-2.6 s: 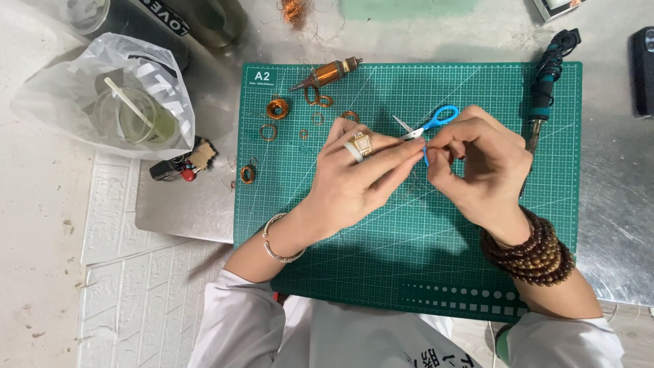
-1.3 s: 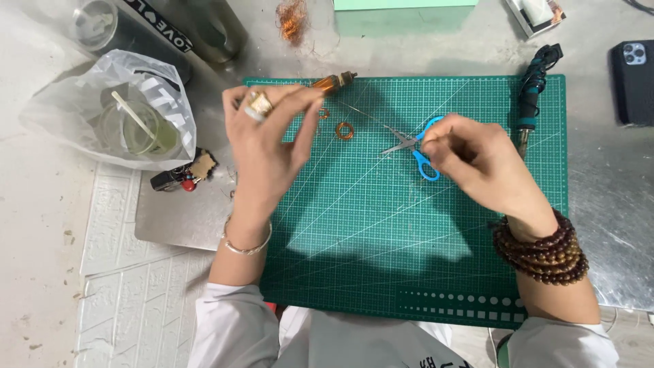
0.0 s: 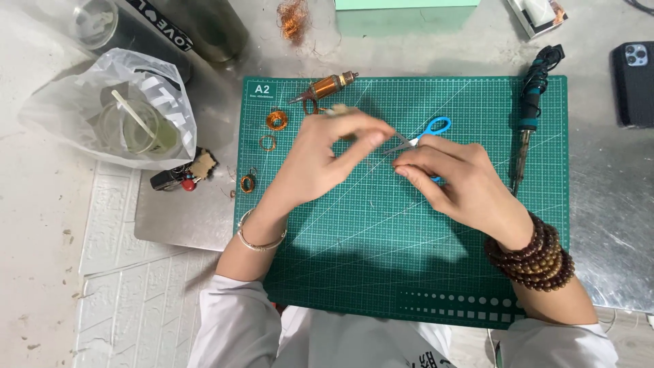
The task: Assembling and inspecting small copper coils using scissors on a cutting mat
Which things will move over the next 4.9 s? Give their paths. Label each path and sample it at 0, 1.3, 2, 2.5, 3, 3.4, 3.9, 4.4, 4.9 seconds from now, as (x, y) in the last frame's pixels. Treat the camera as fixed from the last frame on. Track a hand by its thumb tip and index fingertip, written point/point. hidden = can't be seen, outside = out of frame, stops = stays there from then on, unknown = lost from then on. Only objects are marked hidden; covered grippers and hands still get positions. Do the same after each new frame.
thin copper wire with tiny coil: (394, 165) (393, 156) (403, 155) (393, 155) (396, 156) (387, 156) (392, 152) (391, 147) (398, 146)
left hand: (385, 143)/(399, 139) (367, 140)/(371, 142) (278, 74)/(274, 70) (397, 160)/(399, 142) (391, 164)/(390, 154) (381, 154)/(388, 151) (386, 156)/(389, 155) (357, 120)/(359, 124) (298, 81)/(298, 85)
right hand: (403, 163)/(391, 165) (406, 154)/(390, 151) (424, 150)/(413, 156) (397, 159)/(388, 157) (404, 154)/(395, 157) (396, 157)/(384, 158) (403, 149)/(392, 155) (405, 143)/(394, 143) (414, 147)/(405, 147)

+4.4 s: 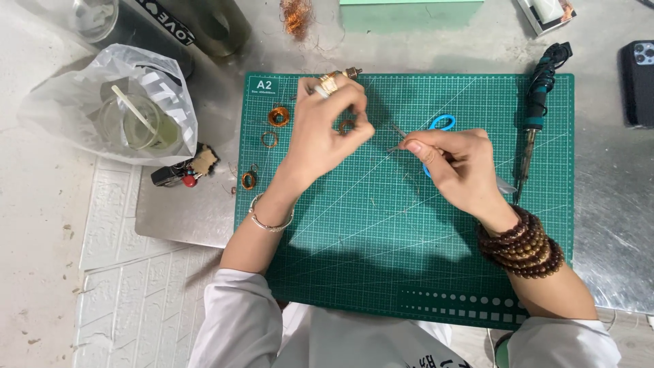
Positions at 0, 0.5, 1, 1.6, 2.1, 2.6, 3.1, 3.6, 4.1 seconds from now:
thin copper wire with tiny coil: (396, 144) (403, 144) (412, 137) (404, 106) (501, 88) (538, 84) (564, 127) (516, 150) (447, 113)
left hand: (362, 117)/(364, 121) (302, 77)/(302, 80) (253, 83)/(269, 95) (477, 324)/(482, 280) (478, 335)/(477, 292) (467, 354)/(462, 335) (439, 209)/(438, 189) (444, 179)/(450, 166) (437, 121)/(443, 110)
right hand: (410, 140)/(399, 141) (419, 145)/(410, 144) (423, 131)/(414, 135) (417, 102)/(405, 111) (531, 92)/(500, 97) (566, 97)/(538, 101) (576, 137)/(547, 141) (521, 167)/(500, 164) (456, 146)/(463, 144)

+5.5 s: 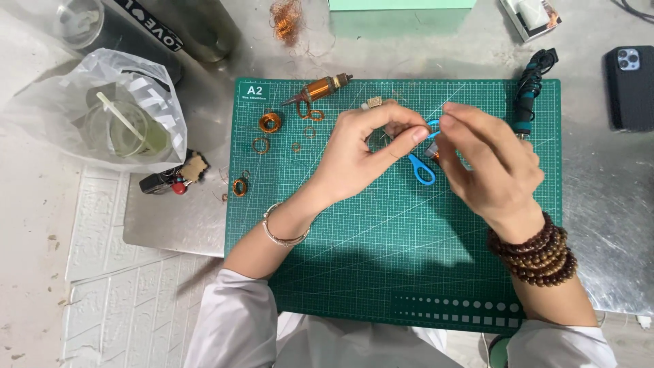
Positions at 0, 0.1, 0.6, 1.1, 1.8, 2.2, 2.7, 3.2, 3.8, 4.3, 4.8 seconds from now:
thin copper wire with tiny coil: (428, 126) (428, 125) (398, 106) (335, 70) (411, 129) (421, 145) (420, 159) (431, 150) (396, 160) (389, 158) (390, 167)
left hand: (422, 134)/(426, 131) (422, 134)/(424, 133) (376, 105)/(385, 111) (325, 67)/(333, 76) (402, 128)/(406, 129) (411, 145)/(412, 147) (420, 153)/(425, 151) (424, 160)/(432, 152) (388, 154)/(393, 156) (375, 160)/(385, 160) (367, 159)/(376, 164)
right hand: (438, 133)/(441, 122) (436, 136)/(436, 125) (523, 76)/(518, 86) (588, 55)/(585, 61) (459, 139)/(462, 109) (439, 148)/(436, 145) (429, 160)/(428, 157) (433, 149)/(438, 141) (404, 160)/(399, 164) (407, 159)/(395, 164) (410, 166)/(402, 171)

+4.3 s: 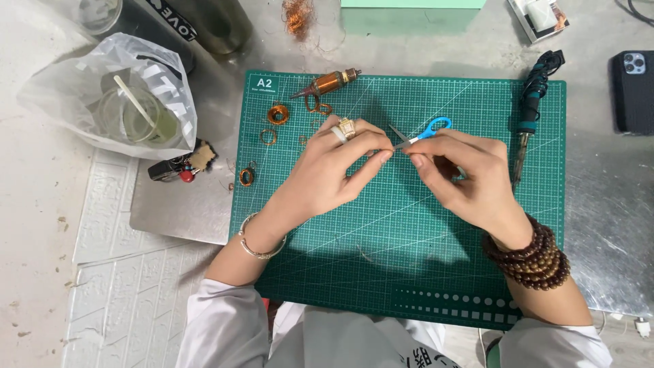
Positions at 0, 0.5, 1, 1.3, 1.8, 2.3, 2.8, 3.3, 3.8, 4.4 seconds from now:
thin copper wire with tiny coil: (399, 150) (399, 159) (372, 122) (358, 121) (361, 121) (438, 113) (314, 186) (379, 193) stops
left hand: (385, 151)/(395, 152) (377, 151)/(386, 155) (250, 105)/(257, 102) (196, 118)/(197, 116) (157, 152)/(156, 149) (148, 156)/(152, 152) (307, 196)/(302, 191) (375, 202)/(367, 190) (369, 198)/(363, 192) (367, 198)/(375, 194)
right hand: (416, 152)/(404, 156) (418, 159)/(411, 163) (454, 134)/(451, 131) (468, 124)/(463, 123) (525, 104)/(527, 111) unknown

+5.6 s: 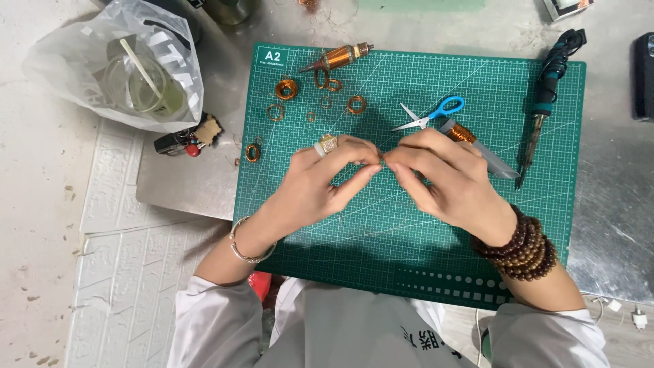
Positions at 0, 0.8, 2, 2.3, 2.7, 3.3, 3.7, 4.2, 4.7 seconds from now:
thin copper wire with tiny coil: (382, 163) (384, 157) (392, 166) (391, 166) (388, 165) (369, 157) (317, 102) (493, 91) (381, 146)
left hand: (373, 165)/(382, 162) (376, 166)/(382, 170) (385, 163)/(394, 163) (383, 159)/(390, 164) (371, 162)/(380, 171) (240, 85)/(252, 97) (148, 63)/(157, 65) (118, 78)/(111, 67) (372, 147)/(369, 142)
right hand: (394, 159)/(384, 163) (397, 155)/(387, 149) (398, 165)/(390, 186) (398, 169)/(389, 189) (399, 165)/(387, 182) (410, 163)/(389, 166) (468, 135)/(456, 131) (531, 91)/(532, 87) (391, 161)/(390, 142)

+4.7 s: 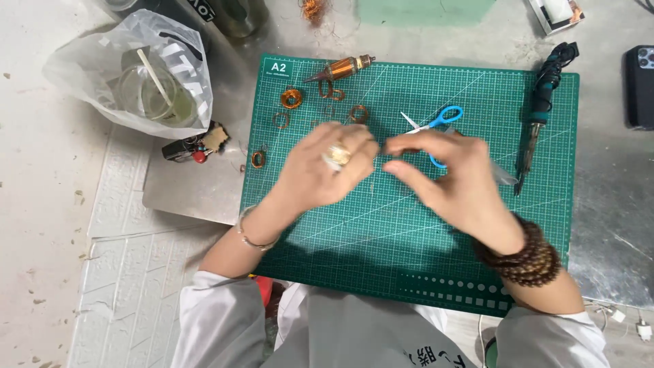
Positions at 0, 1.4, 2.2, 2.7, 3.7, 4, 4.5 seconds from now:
thin copper wire with tiny coil: (382, 151) (398, 154) (398, 153) (395, 164) (386, 166) (386, 165) (384, 160)
left hand: (373, 152)/(371, 147) (390, 155)/(395, 154) (385, 156)/(391, 157) (381, 160)/(392, 159) (382, 170)/(383, 162) (381, 166)/(381, 162) (367, 149)/(374, 157)
right hand: (392, 165)/(390, 147) (409, 152)/(396, 151) (395, 179)/(387, 158) (393, 174)/(384, 168) (390, 169)/(387, 166) (390, 165)/(387, 166) (394, 162)/(387, 165)

